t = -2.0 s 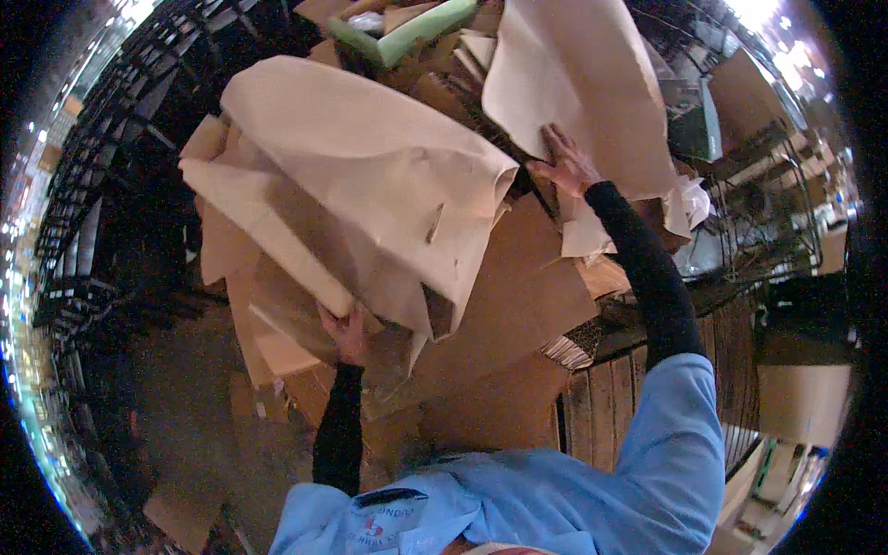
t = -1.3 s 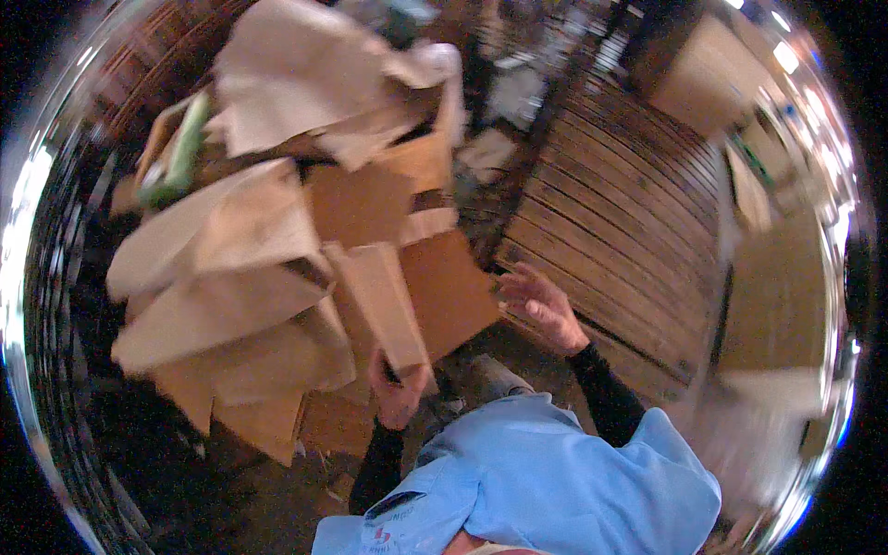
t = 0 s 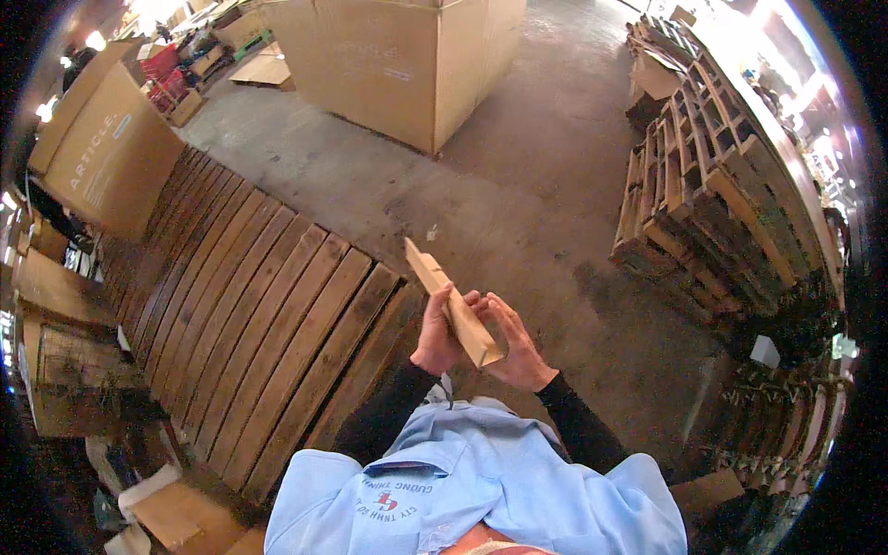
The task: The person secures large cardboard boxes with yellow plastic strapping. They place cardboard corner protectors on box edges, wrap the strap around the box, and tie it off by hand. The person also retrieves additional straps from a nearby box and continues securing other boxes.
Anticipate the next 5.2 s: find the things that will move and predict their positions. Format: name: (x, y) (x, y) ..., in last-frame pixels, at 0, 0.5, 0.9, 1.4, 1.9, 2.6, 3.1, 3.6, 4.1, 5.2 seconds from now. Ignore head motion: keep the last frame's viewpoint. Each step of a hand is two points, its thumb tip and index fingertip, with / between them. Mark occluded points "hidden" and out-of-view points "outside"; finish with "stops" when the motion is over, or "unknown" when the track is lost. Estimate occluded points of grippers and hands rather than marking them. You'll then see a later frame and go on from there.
cardboard corner protector: (452, 301) (556, 158) (555, 90) (529, 48) outside outside (384, 4) (401, 17) (424, 21) (494, 58)
long yellow plastic strap: hidden (434, 7) (434, 7) (434, 7) (426, 15) (395, 24) (393, 23) (393, 23) (413, 30) (504, 121)
left hand: (443, 284)/(476, 294) (501, 172)/(523, 193) (443, 79)/(447, 85) (392, 26)/(383, 42) (386, 27)/(374, 29) (377, 37)/(384, 36) (388, 36)/(387, 42) (394, 45)/(403, 46) (389, 45)/(394, 46) (551, 171)/(542, 176)
right hand: (480, 357)/(493, 299) (562, 156)/(575, 141) (564, 78)/(566, 70) (545, 34)/(549, 33) outside outside (389, 7)/(381, 0) (393, 2)/outside (441, 8)/outside (511, 45)/(502, 41)

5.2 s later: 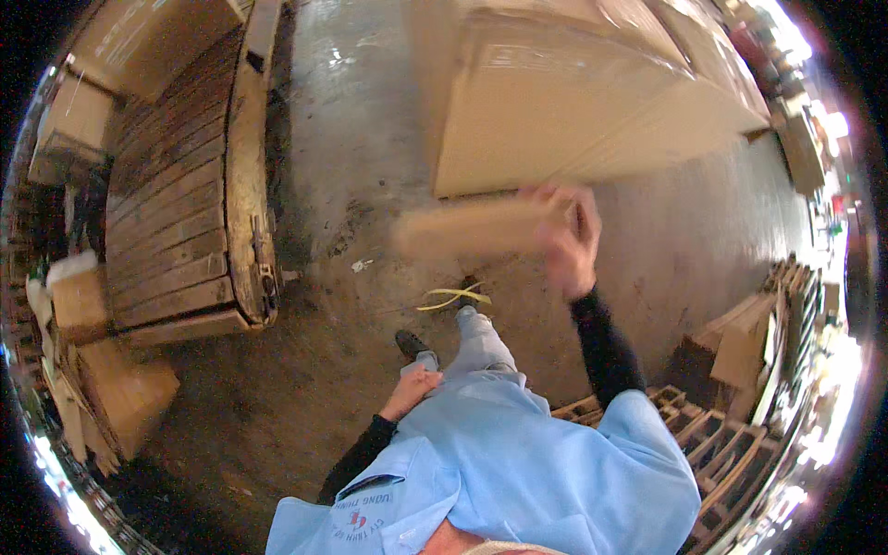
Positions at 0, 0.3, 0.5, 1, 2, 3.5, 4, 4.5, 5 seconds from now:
cardboard corner protector: (486, 226) (527, 27) (544, 112) (573, 188) hidden hidden hidden hidden hidden
long yellow plastic strap: (452, 296) (452, 296) (452, 296) (452, 296) (452, 296) (702, 334) (737, 321) (735, 341) (795, 192)
left hand: (439, 382)/(437, 370) (424, 339)/(422, 337) (413, 215)/(395, 196) (574, 144)/(559, 145) (599, 63)/(598, 40) (703, 298)/(701, 297) (639, 190)/(631, 188) (731, 208)/(727, 212) (747, 138)/(749, 142)
right hand: (546, 231)/(550, 203) (650, 20)/(672, 17) (620, 146)/(635, 143) (598, 141)/(584, 137) (553, 282)/(558, 293) (764, 352)/(766, 343) (816, 379)/(816, 377) (838, 356)/(837, 352) (852, 317)/(849, 311)

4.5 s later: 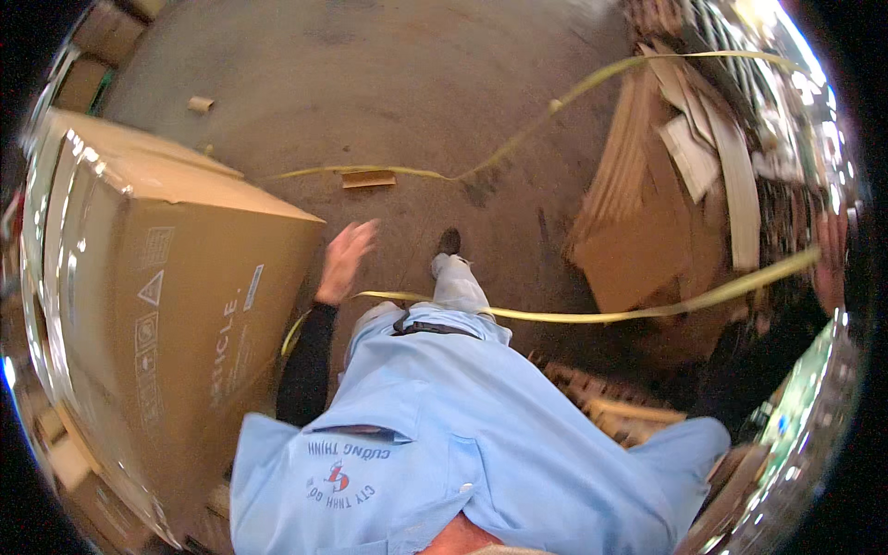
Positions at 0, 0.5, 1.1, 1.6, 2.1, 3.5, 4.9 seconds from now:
long yellow plastic strap: (583, 316) (464, 38) (475, 69) (431, 42) (451, 17) outside outside
left hand: (354, 239)/(369, 226) (299, 37)/(304, 41) (547, 33)/(541, 43) (263, 77)/(268, 88) (334, 47)/(332, 58) outside outside

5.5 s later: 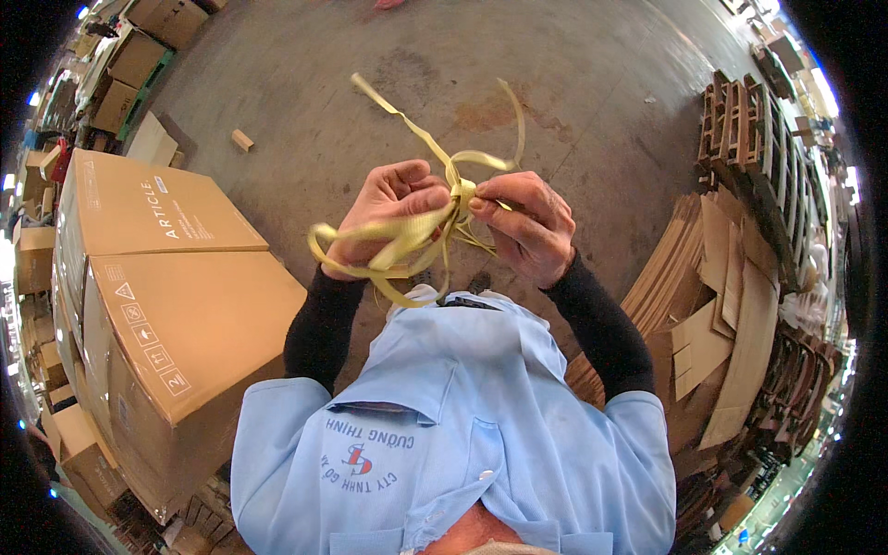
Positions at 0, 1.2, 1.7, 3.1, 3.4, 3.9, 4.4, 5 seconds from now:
long yellow plastic strap: (423, 222) (451, 264) (458, 266) (498, 241) (492, 221) (354, 176) (166, 163) (152, 82)
short yellow plastic strap: hidden hidden hidden (627, 255) (640, 279) (607, 257) (606, 105) (252, 18)
left hand: (433, 195)/(443, 187) (450, 282)/(435, 273) (461, 278)/(428, 269) (442, 236)/(444, 234) (412, 180)/(395, 191) (223, 97)/(232, 89) (47, 162)/(48, 150) (116, 86)/(110, 82)
right hand: (484, 207)/(482, 208) (471, 280)/(467, 267) (486, 248)/(472, 249) (680, 263)/(672, 260) (692, 294)/(684, 284) (657, 250)/(649, 244) (598, 104)/(592, 108) (266, 23)/(265, 26)

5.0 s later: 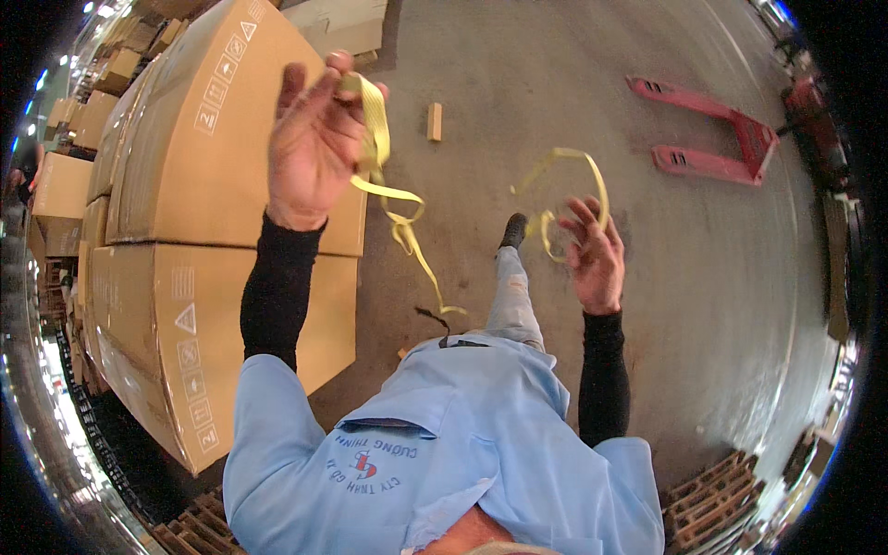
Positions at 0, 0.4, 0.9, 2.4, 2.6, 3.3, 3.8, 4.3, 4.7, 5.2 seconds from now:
long yellow plastic strap: (388, 191) outside outside outside outside outside outside outside outside outside
short yellow plastic strap: (590, 173) (433, 99) (517, 17) outside outside outside (256, 4) stops
left hand: (316, 84)/(305, 63) outside outside outside outside outside outside outside outside outside
right hand: (593, 227)/(586, 201) outside outside outside outside outside outside outside outside outside

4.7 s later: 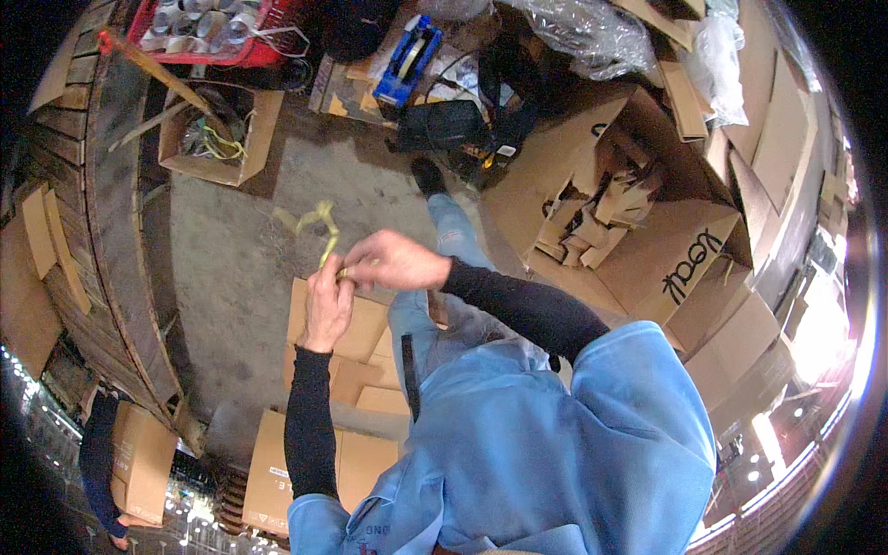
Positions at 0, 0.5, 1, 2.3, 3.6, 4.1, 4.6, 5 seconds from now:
long yellow plastic strap: (327, 247) (368, 256) (374, 274) (251, 369) (233, 405) (234, 403) (275, 409) (292, 417)
yellow utility knife: (488, 160) (488, 160) (491, 172) (264, 414) (248, 489) (239, 487) (260, 435) (376, 57)
left hand: (346, 276)/(350, 258) (339, 289)/(350, 275) (355, 308)/(364, 295) (264, 400)/(244, 403) (253, 422)/(276, 414) (253, 420)/(267, 409) (291, 426)/(296, 418) (308, 429)/(317, 424)
right hand: (356, 276)/(350, 273) (497, 174)/(494, 177) (493, 190)/(487, 191) (320, 325)/(318, 313) (297, 431)/(278, 402) (291, 420)/(244, 414) (315, 363)/(272, 360) (427, 66)/(436, 26)

